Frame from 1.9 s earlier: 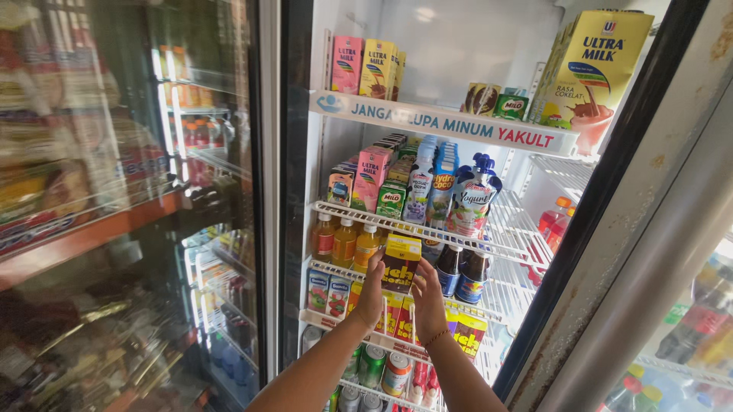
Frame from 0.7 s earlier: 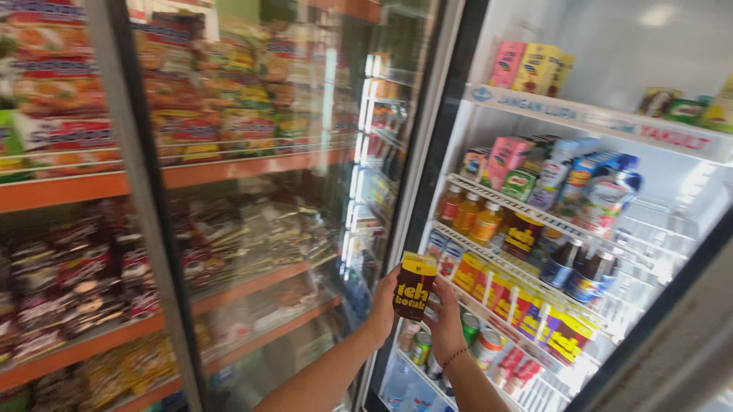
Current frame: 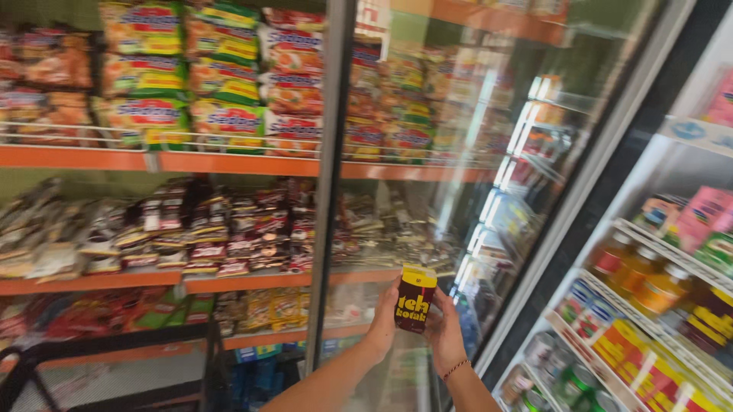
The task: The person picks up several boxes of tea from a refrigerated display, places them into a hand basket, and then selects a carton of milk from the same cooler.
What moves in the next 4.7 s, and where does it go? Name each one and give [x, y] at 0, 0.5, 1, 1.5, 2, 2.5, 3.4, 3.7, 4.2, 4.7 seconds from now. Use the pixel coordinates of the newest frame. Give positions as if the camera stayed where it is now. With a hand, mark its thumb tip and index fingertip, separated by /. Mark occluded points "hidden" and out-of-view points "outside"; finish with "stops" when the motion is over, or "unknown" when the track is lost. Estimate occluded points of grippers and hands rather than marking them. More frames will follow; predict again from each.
brown and yellow Teh Kotak tea carton: [415, 300] [325, 300] [244, 296] [185, 293] [191, 306] [201, 321] [197, 338] [199, 340] [193, 342] [202, 349]
left hand: [396, 287]/[414, 271] [318, 292]/[328, 278] [252, 292]/[261, 284] [204, 295]/[215, 285] [208, 306]/[224, 303] [219, 319]/[233, 320] [215, 321]/[227, 337] [217, 323]/[224, 335] [214, 320]/[227, 335] [221, 323]/[228, 352]
right hand: [448, 296]/[428, 283] [367, 291]/[351, 286] [300, 285]/[290, 285] [254, 286]/[241, 288] [252, 291]/[241, 307] [245, 296]/[250, 317] [229, 303]/[246, 316] [235, 300]/[249, 319] [229, 300]/[246, 317] [230, 306]/[247, 321]

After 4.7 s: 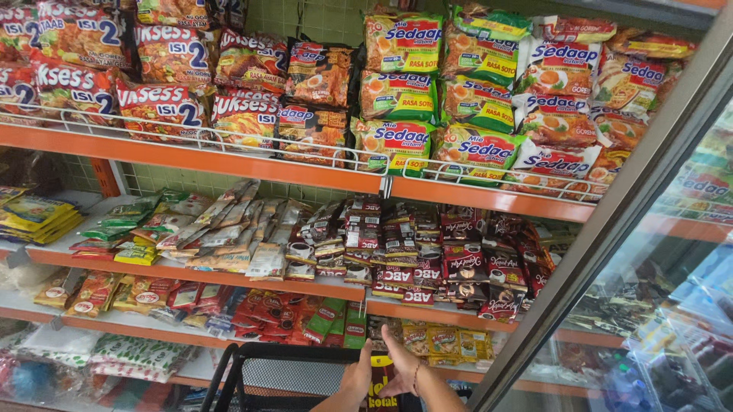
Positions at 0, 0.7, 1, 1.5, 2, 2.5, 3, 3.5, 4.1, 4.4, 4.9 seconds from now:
left hand: [369, 338]/[366, 366] [355, 335]/[381, 354] [358, 344]/[378, 350] [361, 335]/[369, 348] [380, 323]/[377, 324] [440, 334]/[441, 328] [527, 371]/[525, 359] [632, 404]/[631, 391] outside outside outside
right hand: [383, 325]/[389, 340] [383, 327]/[384, 342] [413, 326]/[402, 331] [419, 332]/[405, 339] [466, 328]/[442, 326] [540, 358]/[509, 345] outside/[616, 394] outside outside outside outside

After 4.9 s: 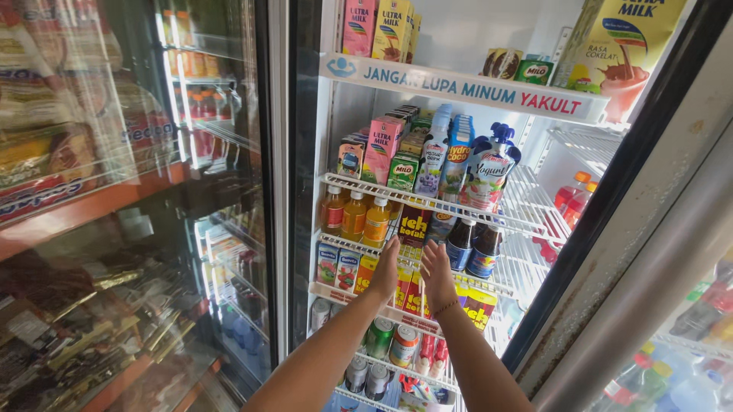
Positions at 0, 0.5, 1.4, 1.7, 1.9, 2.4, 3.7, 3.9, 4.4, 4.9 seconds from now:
brown and yellow Teh Kotak tea carton: [413, 225] [415, 218] [418, 216] [415, 218] [415, 220] [410, 234] [275, 409] outside outside outside
left hand: [398, 238]/[396, 236] [403, 213]/[403, 215] [417, 204]/[410, 206] [408, 206]/[402, 210] [403, 210]/[400, 215] [395, 227]/[393, 220] [256, 389]/[260, 362] outside/[196, 400] outside outside
right hand: [445, 244]/[430, 241] [448, 221]/[437, 223] [446, 208]/[434, 217] [445, 212]/[427, 216] [445, 218]/[426, 222] [442, 234]/[422, 231] [309, 364]/[281, 366] [268, 384]/[241, 392] outside outside

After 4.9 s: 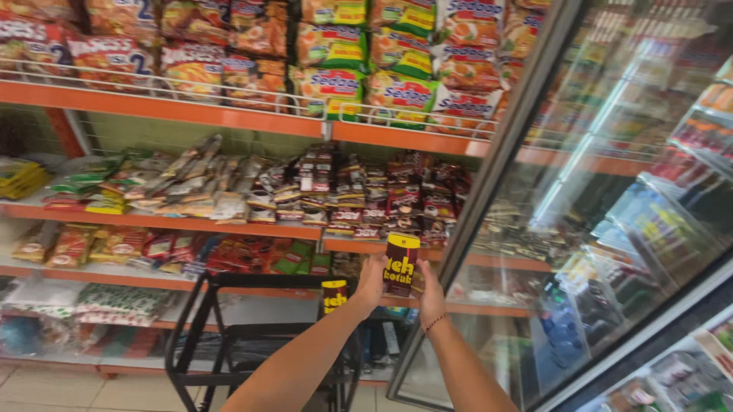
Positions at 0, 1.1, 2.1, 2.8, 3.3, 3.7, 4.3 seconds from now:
brown and yellow Teh Kotak tea carton: [400, 265] [317, 292] [318, 300] [320, 298] [313, 298] stops
left hand: [391, 254]/[378, 248] [305, 277]/[309, 284] [308, 285]/[329, 293] [314, 288]/[329, 297] [331, 270]/[332, 277] [380, 269]/[379, 270] [484, 305]/[492, 298]
right hand: [422, 258]/[413, 258] [332, 280]/[324, 285] [328, 340]/[325, 325] [346, 325]/[340, 317] [366, 274]/[368, 275] [446, 288]/[444, 290] [569, 348]/[563, 341]

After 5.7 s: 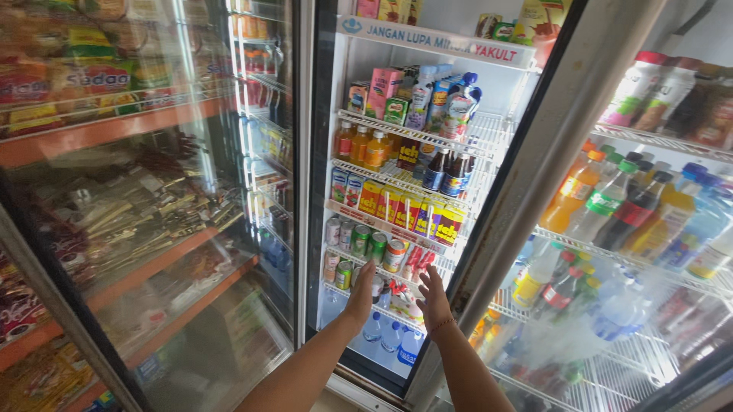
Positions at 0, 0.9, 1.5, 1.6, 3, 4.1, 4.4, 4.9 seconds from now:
left hand: [373, 265]/[373, 258] [410, 263]/[411, 260] [427, 247]/[434, 250] [427, 246]/[434, 247] [447, 234]/[453, 238] [448, 226]/[450, 227] [446, 219]/[446, 227] [438, 234]/[442, 234]
right hand: [436, 268]/[429, 265] [468, 271]/[458, 272] [473, 261]/[465, 265] [472, 257]/[465, 263] [466, 227]/[463, 236] [469, 235]/[469, 242] [469, 241]/[467, 245] [464, 234]/[461, 236]

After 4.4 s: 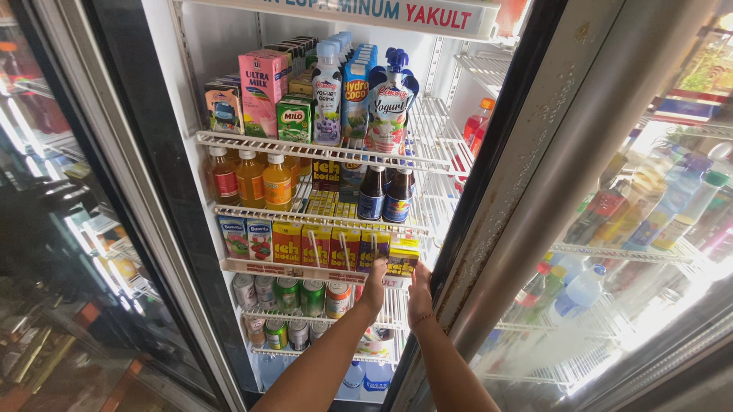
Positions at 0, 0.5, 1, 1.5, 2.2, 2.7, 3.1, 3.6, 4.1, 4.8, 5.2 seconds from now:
brown and yellow Teh Kotak tea carton: [401, 260] [397, 273] [385, 319] [361, 366] outside outside outside outside outside hidden hidden
left hand: [395, 250]/[391, 249] [387, 266]/[387, 257] [376, 301]/[377, 282] [335, 353]/[359, 333] outside/[237, 406] outside outside outside outside unknown
right hand: [422, 260]/[416, 258] [420, 264]/[411, 257] [408, 301]/[394, 290] [385, 346]/[367, 328] outside/[262, 410] outside outside outside outside unknown

